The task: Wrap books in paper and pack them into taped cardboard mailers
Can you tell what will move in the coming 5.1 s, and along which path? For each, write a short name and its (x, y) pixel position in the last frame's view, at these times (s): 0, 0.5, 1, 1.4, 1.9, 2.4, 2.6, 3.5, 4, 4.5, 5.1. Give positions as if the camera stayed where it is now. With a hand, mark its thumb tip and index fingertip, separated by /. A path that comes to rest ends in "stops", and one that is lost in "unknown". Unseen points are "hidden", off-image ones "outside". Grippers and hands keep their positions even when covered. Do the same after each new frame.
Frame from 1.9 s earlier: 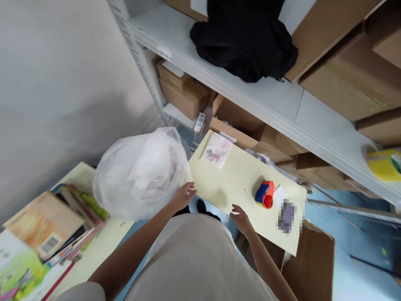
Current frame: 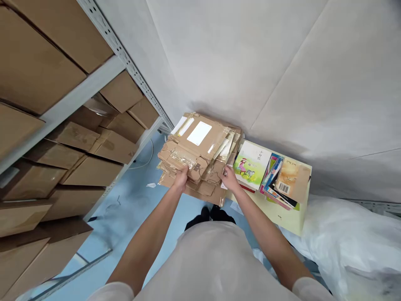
small brown cardboard box with white labels: hidden hidden (209, 173) (206, 169) (275, 196) (275, 206) (291, 221) outside hidden outside hidden
bunch of flattened cardboard boxes: hidden (197, 144) (197, 134) (197, 126) (201, 133) (206, 140) (206, 140) (206, 140) hidden hidden hidden
right hand: (219, 174)/(222, 165) (220, 174)/(223, 169) (211, 179)/(225, 171) (218, 170)/(220, 165) (287, 226)/(289, 211) (303, 263)/(309, 237) (306, 289)/(300, 255) unknown

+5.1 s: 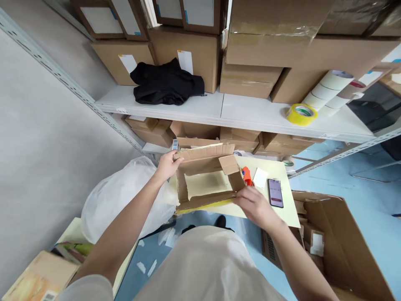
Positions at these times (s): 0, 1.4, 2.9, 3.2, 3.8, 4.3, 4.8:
small brown cardboard box with white labels: (207, 177) (210, 180) (211, 182) (212, 182) (217, 182) (218, 182) (215, 182)
blue and orange tape dispenser: (246, 176) (246, 176) (246, 176) (246, 176) (250, 178) (249, 176) (239, 174)
left hand: (183, 158)/(182, 155) (197, 164)/(199, 164) (194, 186)/(182, 166) (196, 188)/(185, 169) (210, 200)/(208, 177) stops
right hand: (241, 199)/(233, 202) (227, 210)/(220, 209) (230, 187)/(244, 170) (230, 189)/(241, 173) (249, 184)/(251, 177) (247, 181)/(249, 181) (241, 159)/(248, 170)

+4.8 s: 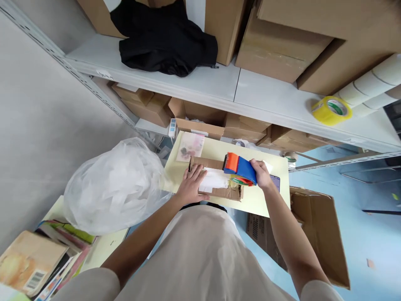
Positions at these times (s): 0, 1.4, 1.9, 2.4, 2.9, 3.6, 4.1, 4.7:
blue and orange tape dispenser: (240, 169) (236, 181) (231, 181) (234, 183) (259, 184) (264, 184) (275, 187) (261, 185)
left hand: (209, 198)/(207, 172) (177, 166)/(175, 170) (187, 172)/(188, 171) (200, 194)/(209, 161) (202, 194)/(214, 163) (237, 205)/(243, 177) unknown
right hand: (251, 159)/(255, 172) (243, 171)/(254, 182) (238, 173)/(248, 183) (240, 172)/(250, 183) (258, 174)/(265, 185) (261, 178)/(266, 187) (274, 182)/(279, 191) (252, 177)/(255, 183)

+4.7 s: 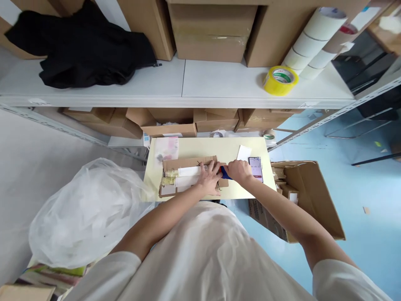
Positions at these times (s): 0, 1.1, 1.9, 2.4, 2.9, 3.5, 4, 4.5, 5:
small brown cardboard box with white labels: (190, 176) (190, 169) (189, 169) (194, 166) (199, 168) (200, 173) (195, 170) (196, 166) (198, 165)
blue and orange tape dispenser: (228, 172) (241, 180) (237, 184) stops
left hand: (220, 196)/(222, 176) (209, 182)/(205, 162) (175, 194)/(172, 182) (159, 163)/(165, 154) (170, 176)/(175, 170) (176, 172)/(178, 161) (172, 180)/(172, 169) (182, 196)/(176, 170) (183, 184)/(174, 168)
right hand: (225, 166)/(231, 171) (236, 189)/(236, 182) (215, 176)/(216, 164) (225, 159)/(223, 152) (222, 182)/(225, 170) (233, 168)/(232, 158) (223, 182)/(220, 181) (220, 181)/(215, 151) (221, 187)/(215, 154)

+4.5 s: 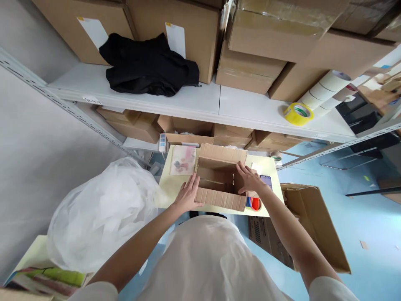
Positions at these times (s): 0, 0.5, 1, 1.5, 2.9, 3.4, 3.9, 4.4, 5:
pink book wrapped in translucent paper: (183, 161) (183, 161) (183, 161) (185, 160) (219, 179) (211, 179) (211, 179) (211, 179) hidden
left hand: (202, 204)/(200, 177) (204, 193)/(198, 176) (182, 180)/(176, 174) (181, 169)/(178, 166) (212, 178)/(217, 174) (192, 183)/(192, 170) (205, 169)/(205, 153) (189, 203)/(195, 169) (191, 182)/(183, 167)
right hand: (239, 193)/(236, 164) (240, 200)/(235, 167) (236, 192)/(231, 166) (238, 195)/(233, 167) (241, 189)/(241, 157) (258, 179)/(264, 165) (245, 191)/(246, 177) (240, 201)/(236, 189) (234, 180)/(241, 162)

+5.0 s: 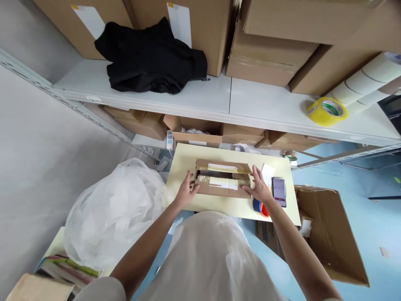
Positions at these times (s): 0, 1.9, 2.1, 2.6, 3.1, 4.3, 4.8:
small brown cardboard box with white labels: (223, 178) (220, 186) (219, 186) (221, 185) (221, 185) hidden (221, 184)
blue and orange tape dispenser: (261, 207) (230, 180) (234, 177) (236, 177) (235, 178) (239, 180) (239, 179)
left hand: (198, 186)/(190, 170) (212, 195)/(210, 176) (209, 184)/(209, 174) (220, 169)/(220, 172) (212, 168)/(218, 172) unknown
right hand: (243, 186)/(252, 167) (237, 167)/(245, 175) (241, 167)/(248, 175) (244, 168)/(250, 177) (244, 169)/(250, 176) (245, 171)/(256, 179) (245, 171)/(256, 179)

